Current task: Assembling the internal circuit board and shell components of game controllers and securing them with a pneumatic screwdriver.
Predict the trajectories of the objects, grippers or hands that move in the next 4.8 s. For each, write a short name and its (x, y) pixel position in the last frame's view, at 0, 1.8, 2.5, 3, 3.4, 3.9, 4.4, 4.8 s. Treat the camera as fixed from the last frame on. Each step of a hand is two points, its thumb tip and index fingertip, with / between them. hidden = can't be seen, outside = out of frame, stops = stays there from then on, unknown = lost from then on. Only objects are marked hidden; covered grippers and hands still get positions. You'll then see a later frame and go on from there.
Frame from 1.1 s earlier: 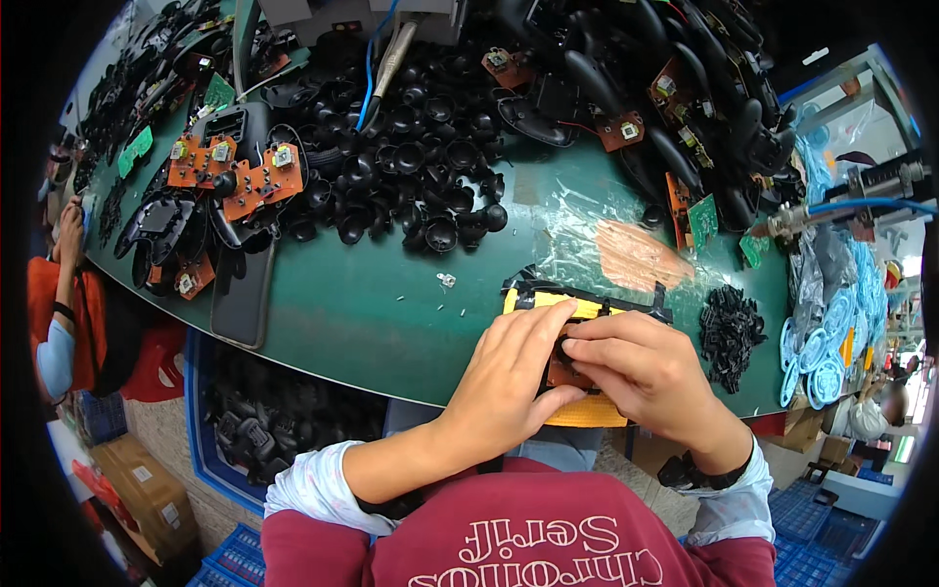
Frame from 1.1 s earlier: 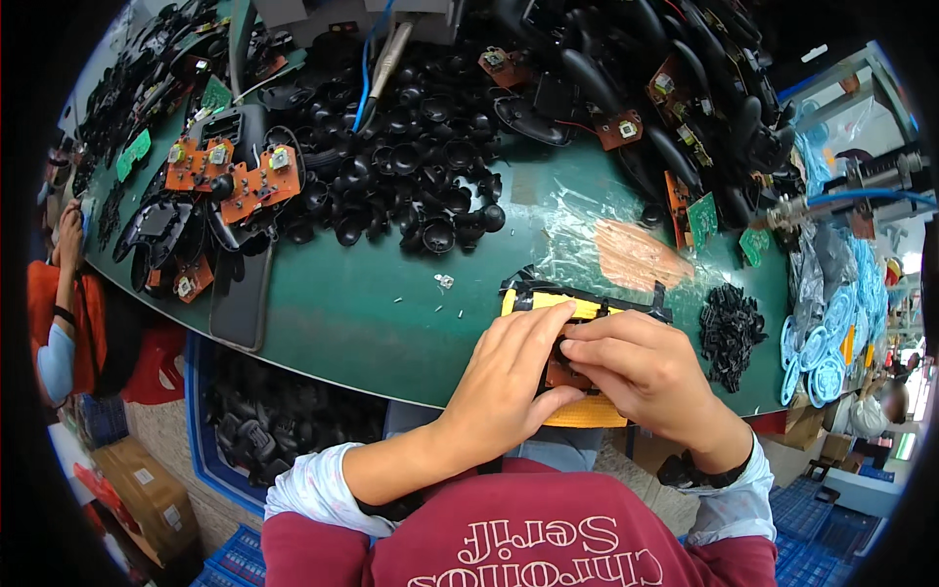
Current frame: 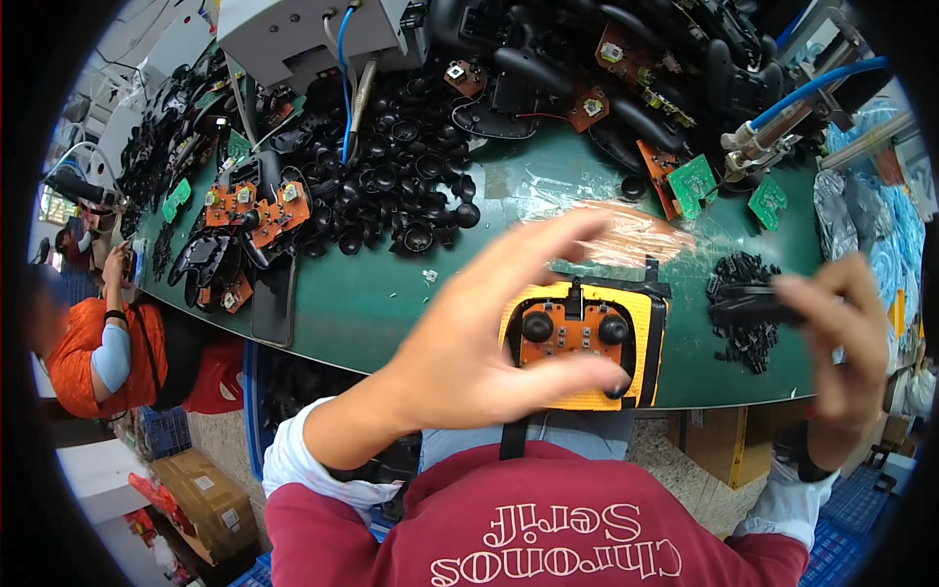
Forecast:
black controller bottom shell with orange board and thumbsticks: (572, 338) (583, 394) (613, 329) (564, 349) (562, 357) (588, 349) (601, 341) (591, 330)
black controller top shell: (756, 305) (587, 377) (612, 302) (568, 334) (565, 339) (590, 323) (600, 320) (595, 307)
left hand: (609, 381)/(610, 221) (573, 405)/(579, 363) (571, 356)/(553, 282) (522, 386)/(534, 333) (516, 379)/(524, 332) (518, 359)/(557, 333) (536, 360)/(558, 330) (525, 341)/(550, 304)
right hand: (805, 332)/(787, 280) (596, 402)/(615, 364) (640, 357)/(663, 284) (603, 362)/(612, 305) (592, 372)/(604, 338) (600, 368)/(609, 342) (606, 347)/(631, 314) (623, 352)/(632, 310)

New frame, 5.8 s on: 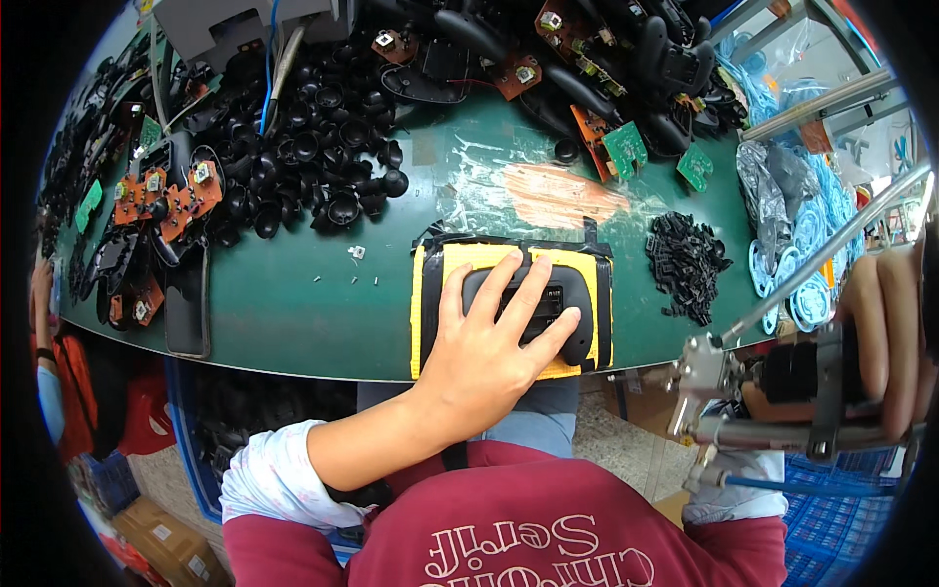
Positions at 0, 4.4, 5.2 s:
black controller bottom shell with orange board and thumbsticks: (525, 308) (541, 321) (450, 374)
black controller top shell: hidden (540, 302) (461, 349)
pneumatic screwdriver with blue hose: (800, 384) (830, 93) (759, 61)
left hand: (518, 347)/(574, 314) (475, 311)/(506, 294) (415, 397)/(395, 318)

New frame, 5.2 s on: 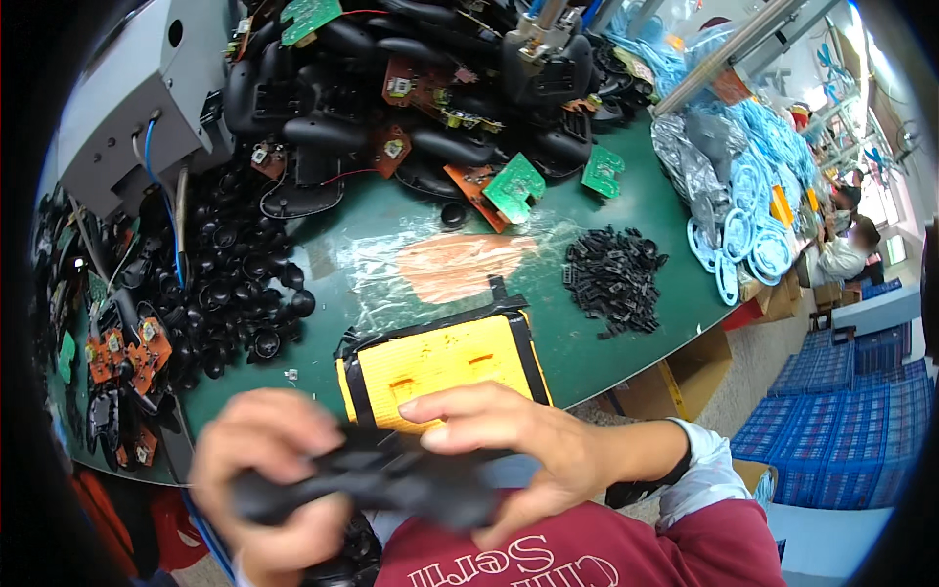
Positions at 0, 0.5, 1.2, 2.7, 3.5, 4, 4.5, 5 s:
orange circuit board with green underside: (603, 172) (611, 163) (709, 235) (380, 356) (397, 382) (408, 371) (420, 365) (433, 375)
black controller bottom shell: hidden hidden (653, 284) (442, 397) stops
small black plastic clip: hidden hidden hidden hidden (512, 329) (488, 368) (463, 374) hidden
left hand: (350, 501)/(312, 449) (328, 503)/(319, 453) (483, 482)/(454, 375) (370, 370)/(342, 336) (405, 409)/(384, 356) (426, 398)/(395, 344) (444, 390)/(404, 344) (437, 407)/(419, 339)
right hand: (467, 478)/(461, 408) (622, 169)/(618, 154) (729, 215)/(689, 212) (602, 223)/(604, 215) (527, 340)/(518, 330) (497, 363)/(484, 354) (468, 368)/(464, 360) (471, 405)/(417, 319)

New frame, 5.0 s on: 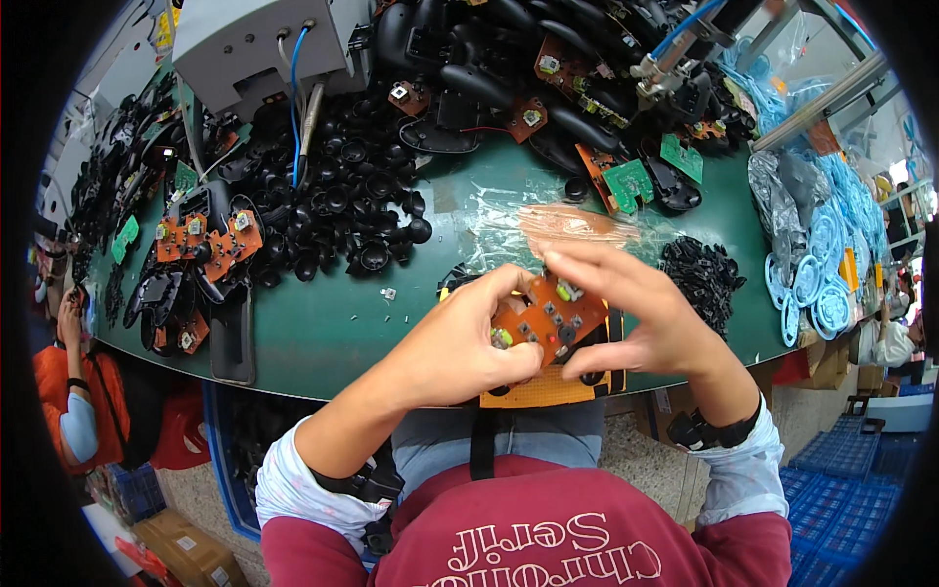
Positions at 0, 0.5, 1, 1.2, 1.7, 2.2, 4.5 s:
orange circuit board with green underside: (546, 318) (580, 274) (546, 321) (543, 327) stops
left hand: (537, 352)/(532, 288) (522, 392)/(525, 342) (519, 387)/(503, 357) (518, 386)/(506, 351) (513, 371)/(505, 335) (497, 369)/(515, 329) (452, 317)/(451, 277)
right hand: (569, 357)/(556, 258) (618, 271)/(614, 238) (583, 322)/(584, 293) (580, 331)/(579, 301) (581, 333)/(580, 308) unknown

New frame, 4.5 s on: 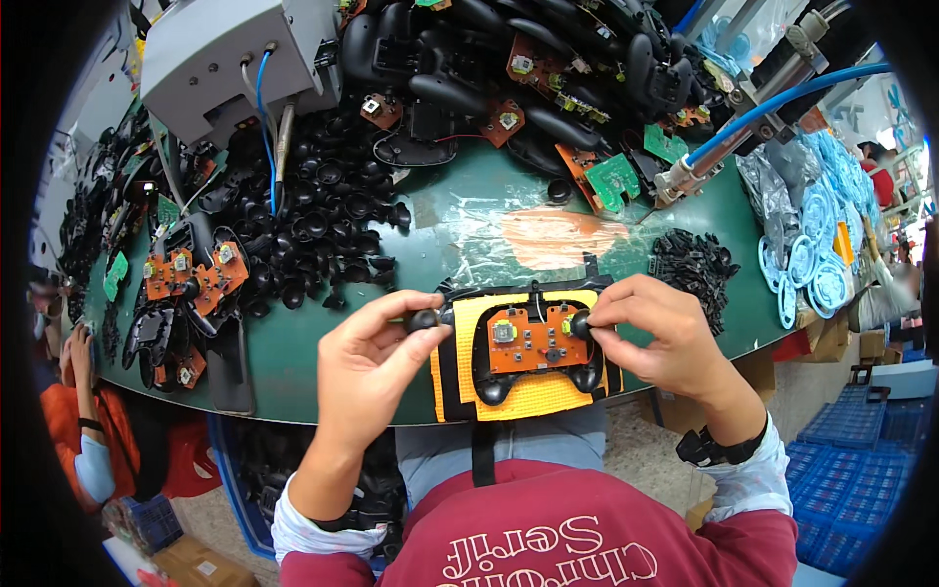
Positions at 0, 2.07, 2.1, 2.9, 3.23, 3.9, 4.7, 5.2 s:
black controller bottom shell: (537, 355) (560, 356) (558, 356) (542, 358) stops
black thumbstick cap: (425, 320) hidden hidden (499, 337) stops
orange circuit board wired to black shell: (690, 114) (690, 114) (690, 114) (690, 114) (700, 114) (690, 133) (720, 161) (720, 161)
left hand: (437, 335)/(433, 294) (528, 340)/(535, 316) (527, 339)/(536, 316) (509, 390)/(521, 348) (487, 393)/(480, 327) (449, 341)/(453, 318) (406, 338)/(411, 319) (417, 344)/(427, 325)
right hand: (603, 334)/(600, 320) (597, 329)/(601, 323) (595, 328)/(601, 323) (672, 219)/(668, 190) (712, 133)/(707, 117) (684, 115)/(684, 115) (746, 80)/(747, 70) (726, 86)/(728, 77)

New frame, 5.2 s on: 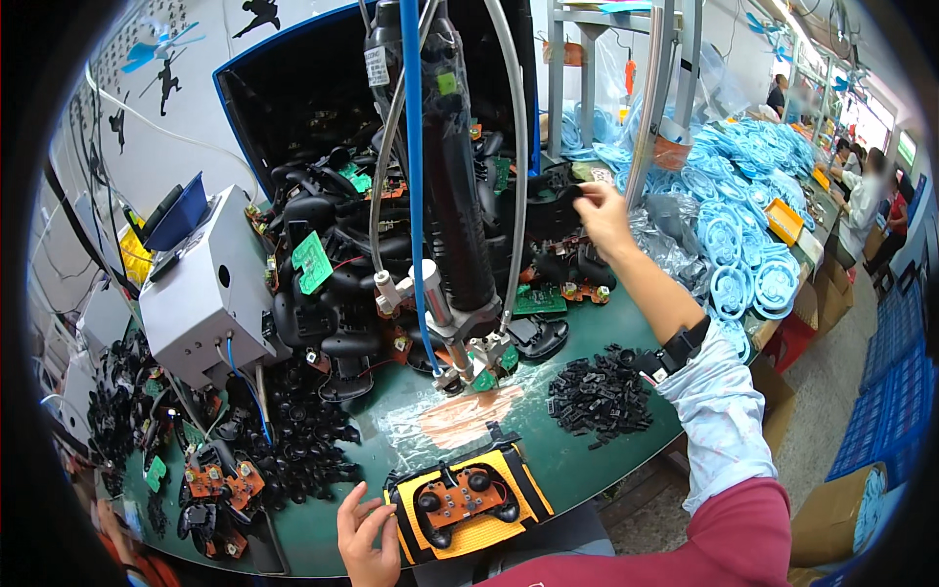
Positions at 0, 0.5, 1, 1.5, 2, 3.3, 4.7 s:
black controller bottom shell: (464, 506) (464, 506) (464, 506) (464, 506) (464, 506) (480, 527) (459, 496)
black controller top shell: (555, 198) (545, 205) (600, 168) (436, 481) (457, 492) (476, 518) (449, 480)
left hand: (388, 517)/(389, 504) (357, 515)/(356, 504) (373, 520)/(371, 509) (415, 489)/(404, 445) (453, 521)/(407, 463) (479, 538)/(461, 511) (435, 526)/(423, 502)
right hand: (576, 199)/(577, 188) (540, 194)/(540, 203) (617, 179)/(617, 171) (466, 449)/(445, 400) (505, 509)/(472, 464) (489, 530)/(476, 504) (489, 501)/(476, 483)

